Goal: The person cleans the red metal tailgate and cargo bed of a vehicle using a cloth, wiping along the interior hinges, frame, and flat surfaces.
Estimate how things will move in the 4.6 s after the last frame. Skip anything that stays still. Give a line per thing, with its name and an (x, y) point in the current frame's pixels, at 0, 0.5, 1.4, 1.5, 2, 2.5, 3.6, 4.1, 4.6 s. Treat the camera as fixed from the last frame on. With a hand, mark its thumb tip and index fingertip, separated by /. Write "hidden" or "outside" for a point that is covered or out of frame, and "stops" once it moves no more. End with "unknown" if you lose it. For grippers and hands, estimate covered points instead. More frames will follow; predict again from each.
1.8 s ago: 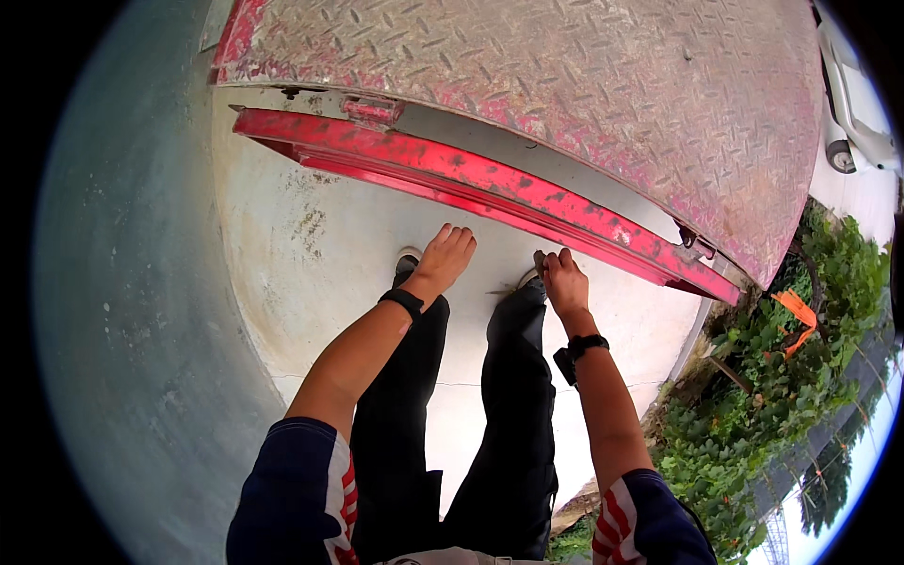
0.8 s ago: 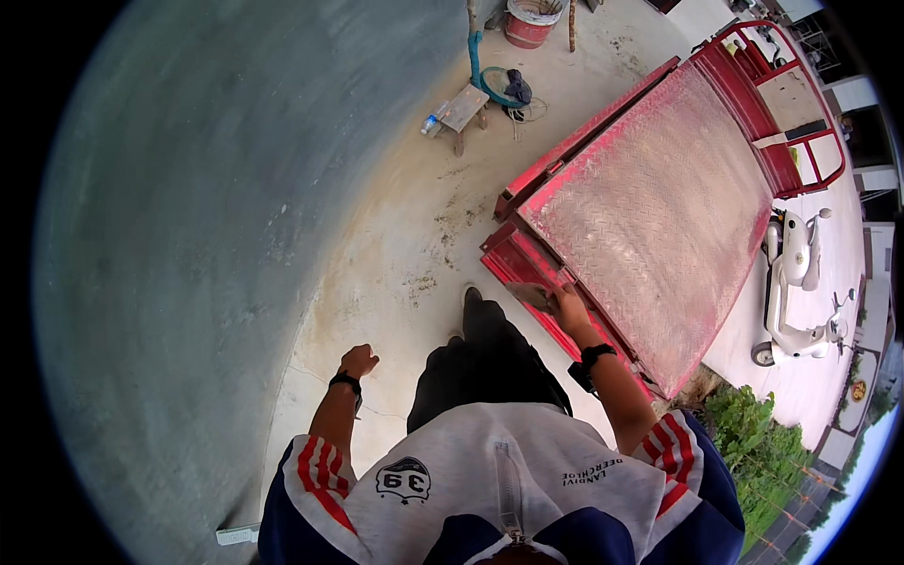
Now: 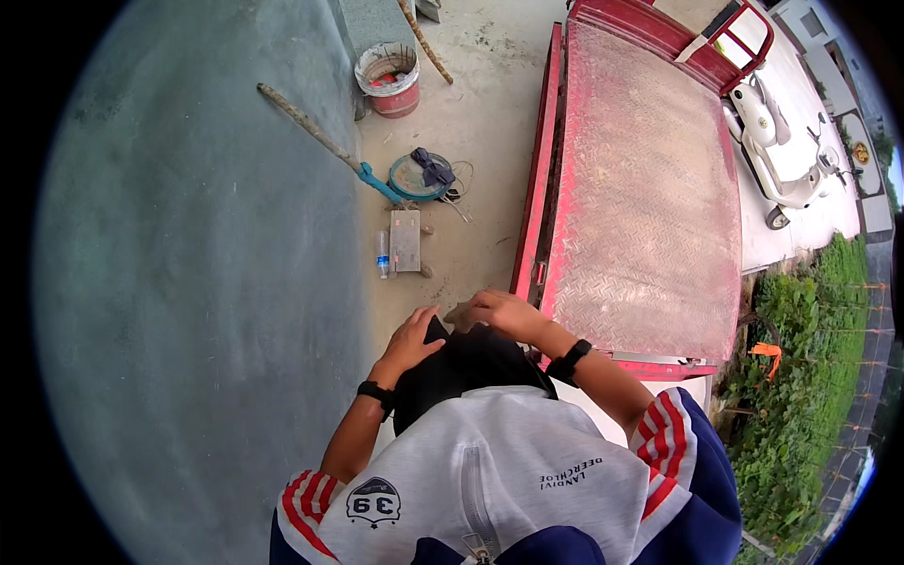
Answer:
brown cleaning cloth: (462, 315) (500, 158) (541, 38) (541, 33) (551, 24) (594, 34) (612, 58) stops
left hand: (441, 343)/(440, 313) (481, 168)/(480, 160) (519, 24)/(525, 20) (518, 22)/(524, 19) (536, 13)/(541, 11) (592, 26)/(604, 24) (611, 61)/(623, 60) (631, 66)/(641, 64) (593, 50)/(605, 48)
right hand: (491, 322)/(475, 319) (531, 164)/(518, 150) (555, 61)/(561, 58) (555, 55)/(561, 53) (561, 37)/(566, 39) (600, 45)/(617, 51) (612, 57)/(624, 64) (631, 62)/(643, 68) (592, 46)/(605, 52)

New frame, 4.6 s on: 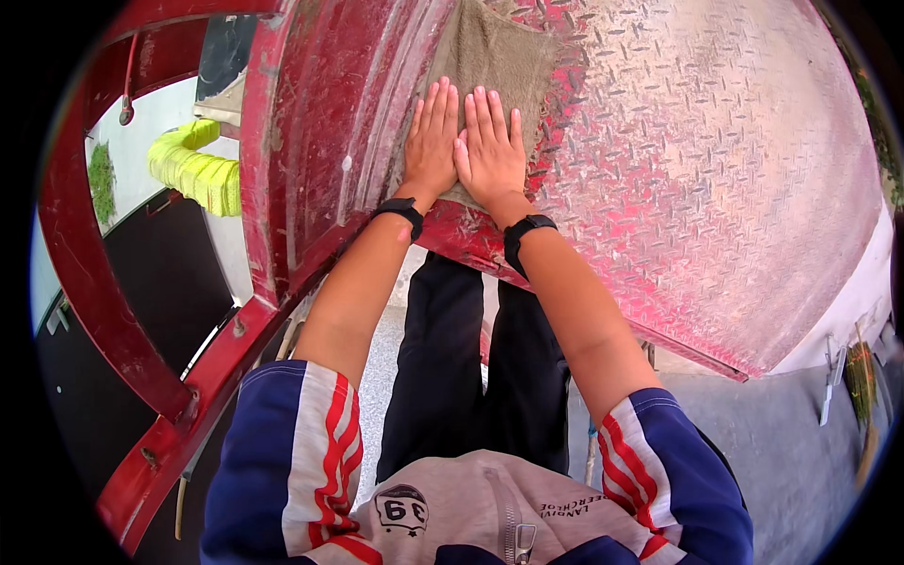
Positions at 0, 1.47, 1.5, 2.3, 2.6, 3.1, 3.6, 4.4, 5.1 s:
brown cleaning cloth: (489, 78) (471, 102) (470, 105) (475, 190) (461, 194) (316, 251) (324, 249) (341, 251) (359, 242)
left hand: (464, 129)/(450, 86) (490, 160)/(440, 125) (488, 163)/(439, 130) (451, 247)/(444, 229) (424, 270)/(416, 249) (324, 343)/(310, 333) (330, 311)/(311, 316) (329, 313)/(325, 312) (370, 299)/(369, 287)
right hand: (457, 139)/(470, 96) (473, 59)/(471, 20) (470, 64)/(468, 23) (504, 150)/(506, 133) (499, 159)/(504, 147) (311, 326)/(303, 245) (319, 319)/(303, 278) (347, 259)/(335, 227) (357, 254)/(352, 217)

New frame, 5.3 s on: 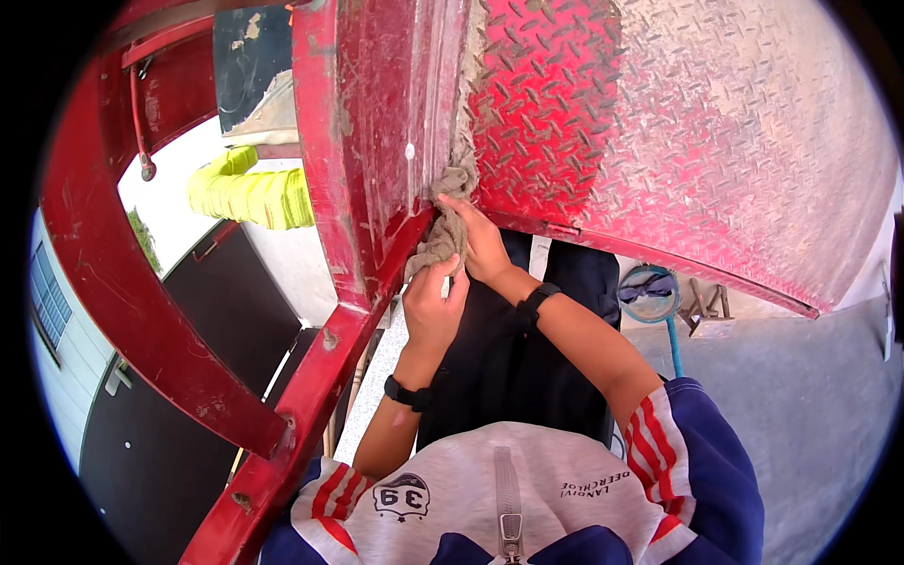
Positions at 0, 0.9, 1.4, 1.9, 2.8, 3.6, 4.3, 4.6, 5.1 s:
brown cleaning cloth: (445, 223) (447, 215) (442, 176) (454, 66) outside (468, 107) (452, 152) (452, 115) (449, 73)
left hand: (458, 271)/(455, 258) (464, 255)/(457, 238) (477, 238)/(443, 197) (482, 152)/(444, 113) (508, 39)/(469, 12) (472, 184)/(460, 165) (482, 218)/(473, 213) (476, 195)/(453, 159) (479, 142)/(466, 115)
right hand: (455, 229)/(443, 195) (442, 237)/(438, 203) (442, 203)/(441, 159) (451, 94)/(450, 46) outside (459, 168)/(458, 162) (459, 184)/(448, 164) (465, 152)/(448, 132) (460, 98)/(454, 84)

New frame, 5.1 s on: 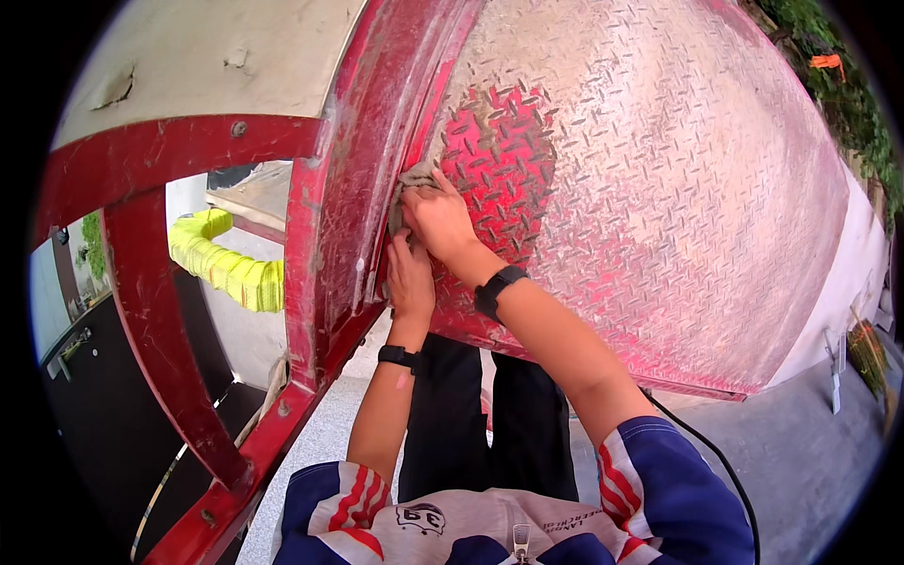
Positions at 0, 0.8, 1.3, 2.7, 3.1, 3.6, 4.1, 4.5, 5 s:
brown cleaning cloth: (407, 191) (453, 158) (506, 32) outside outside outside outside (471, 119) (476, 242)
left hand: (421, 256)/(415, 230) (439, 233)/(413, 203) (491, 102)/(457, 64) outside outside outside (523, 50)/(518, 25) (489, 199)/(486, 168) (441, 320)/(452, 289)
right hand: (412, 216)/(409, 202) (420, 172)/(438, 124) (464, 40)/(474, 8) outside outside outside outside (467, 116)/(438, 92) (489, 218)/(497, 190)

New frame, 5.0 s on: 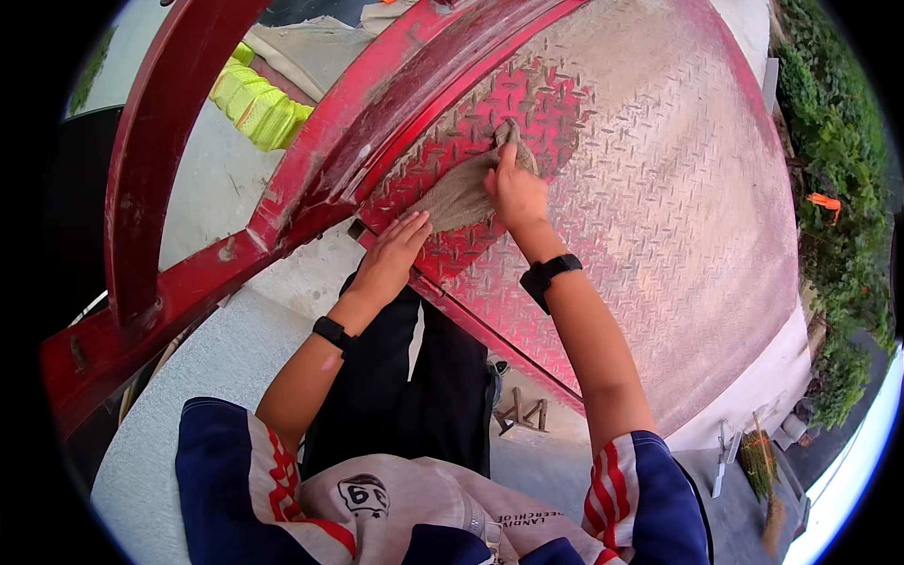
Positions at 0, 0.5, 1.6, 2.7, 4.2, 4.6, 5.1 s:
brown cleaning cloth: (469, 189) (472, 197) (503, 243) (520, 302) (487, 224) (485, 220) (464, 228)
left hand: (402, 250)/(427, 223) (416, 243)/(412, 220) (446, 260)/(444, 244) (453, 287)/(453, 278) (415, 210)/(408, 196) (480, 238)/(461, 220) (482, 268)/(469, 239)
right hand: (490, 174)/(508, 153) (519, 171)/(541, 153) (560, 241)/(572, 232) (593, 302)/(591, 298) (558, 219)/(563, 204) (507, 212)/(512, 204) (475, 272)/(486, 260)

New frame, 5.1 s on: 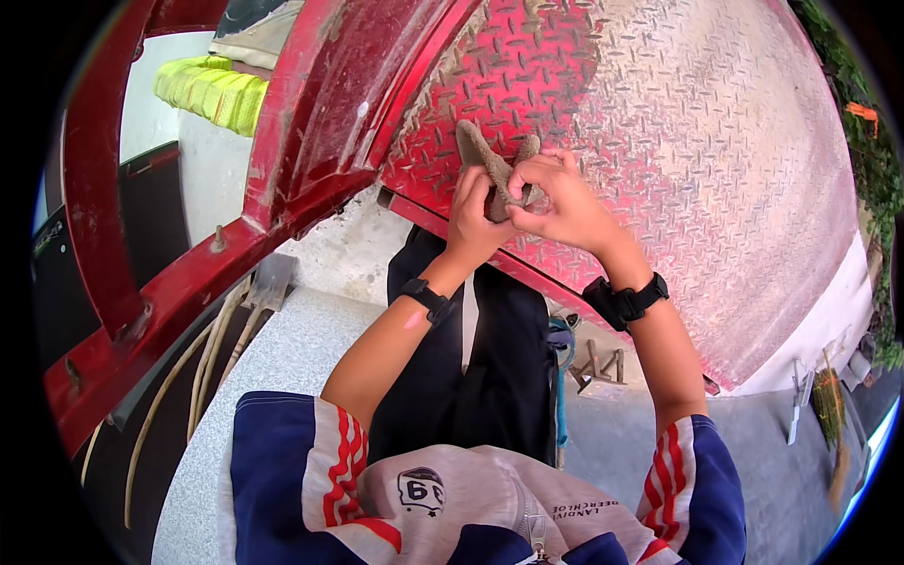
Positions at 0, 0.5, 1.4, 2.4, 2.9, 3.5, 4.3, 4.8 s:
brown cleaning cloth: (494, 167) (446, 198) (392, 145) (396, 125) (443, 34) outside outside outside
left hand: (525, 210)/(503, 179) (437, 221)/(423, 215) (379, 198)/(355, 172) (405, 205)/(363, 157) (452, 99)/(423, 48) (483, 40)/outside outside outside
right hand: (515, 213)/(525, 196) (457, 222)/(449, 189) (377, 179)/(380, 148) (404, 159)/(379, 141) (457, 71)/(437, 37) (494, 2)/outside outside outside

